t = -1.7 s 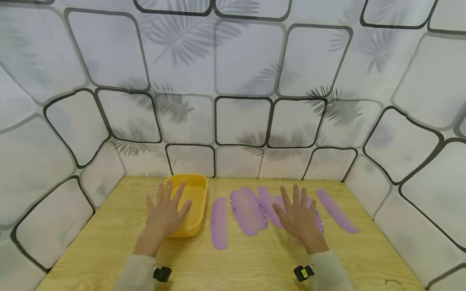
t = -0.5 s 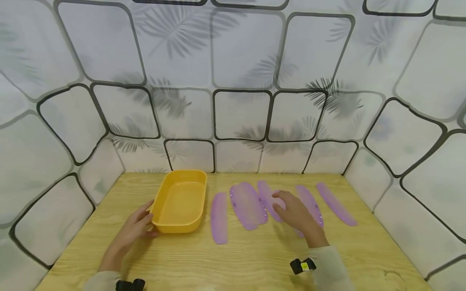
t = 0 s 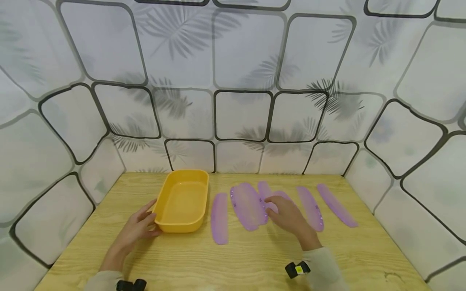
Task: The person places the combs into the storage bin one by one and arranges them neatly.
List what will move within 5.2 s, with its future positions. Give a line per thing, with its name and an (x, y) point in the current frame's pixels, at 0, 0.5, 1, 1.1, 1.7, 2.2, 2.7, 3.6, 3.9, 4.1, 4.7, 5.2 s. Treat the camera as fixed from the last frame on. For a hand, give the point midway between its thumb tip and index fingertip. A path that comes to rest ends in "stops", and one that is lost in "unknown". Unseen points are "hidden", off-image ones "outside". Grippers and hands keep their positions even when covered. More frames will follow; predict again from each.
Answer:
translucent purple comb: (219, 218) (219, 218) (219, 218) (219, 218) (219, 219) (220, 223) (223, 222) (230, 215) (231, 211) (232, 209) (232, 200) (229, 196)
right hand: (265, 205) (229, 217) (220, 217) (219, 217) (222, 222) (222, 226) (228, 229) (238, 214) (239, 212) (240, 209) (238, 202) (235, 198)

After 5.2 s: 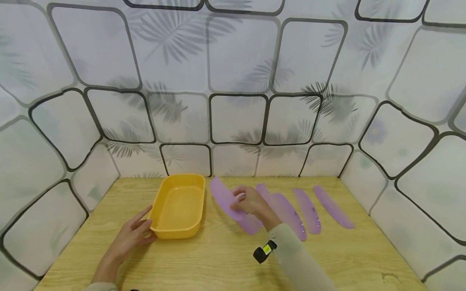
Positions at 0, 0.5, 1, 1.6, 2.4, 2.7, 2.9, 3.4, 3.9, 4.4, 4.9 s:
translucent purple comb: (226, 200) (217, 197) (209, 199) (203, 200) (192, 202) (188, 204) (185, 204) (177, 210) stops
right hand: (231, 201) (223, 200) (215, 202) (208, 202) (199, 203) (194, 203) (192, 203) (187, 208) (195, 204) (231, 200) (246, 199)

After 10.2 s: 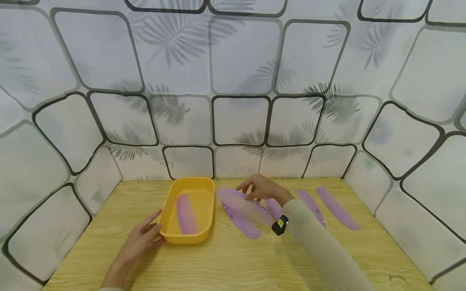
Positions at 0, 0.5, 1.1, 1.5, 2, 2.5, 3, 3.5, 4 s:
translucent purple comb: (245, 205) (241, 202) (234, 201) (229, 201) (223, 205) (216, 206) (211, 203) (205, 203) (203, 206)
right hand: (241, 195) (237, 191) (231, 190) (227, 190) (222, 194) (215, 195) (212, 192) (206, 192) (204, 194)

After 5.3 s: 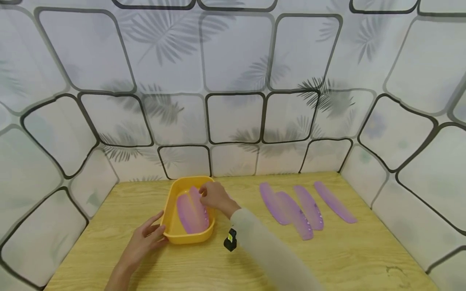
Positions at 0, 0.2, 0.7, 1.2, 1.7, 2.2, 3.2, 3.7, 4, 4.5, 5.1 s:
translucent purple comb: (232, 220) (232, 220) (232, 220) (232, 220) (232, 220) (236, 218) (240, 217) (241, 211) (242, 209) (245, 207) (245, 205)
right hand: (202, 195) (204, 195) (229, 203) (244, 212) (246, 219) (246, 224) (255, 222) (255, 206) (258, 201) (263, 198) (266, 196)

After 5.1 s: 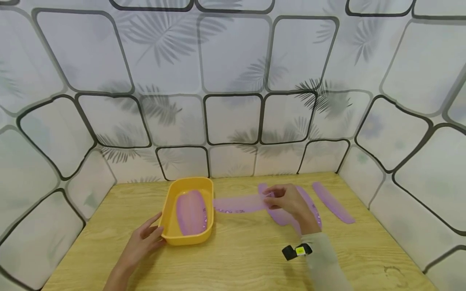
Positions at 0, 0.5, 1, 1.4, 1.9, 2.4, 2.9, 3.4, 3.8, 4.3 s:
translucent purple comb: (242, 205) (239, 203) (230, 204) (224, 204) (215, 205) (205, 209) (197, 213) (192, 215) stops
right hand: (264, 196) (260, 195) (250, 195) (242, 194) (231, 192) (221, 192) (211, 193) (205, 193) (204, 192) (202, 191)

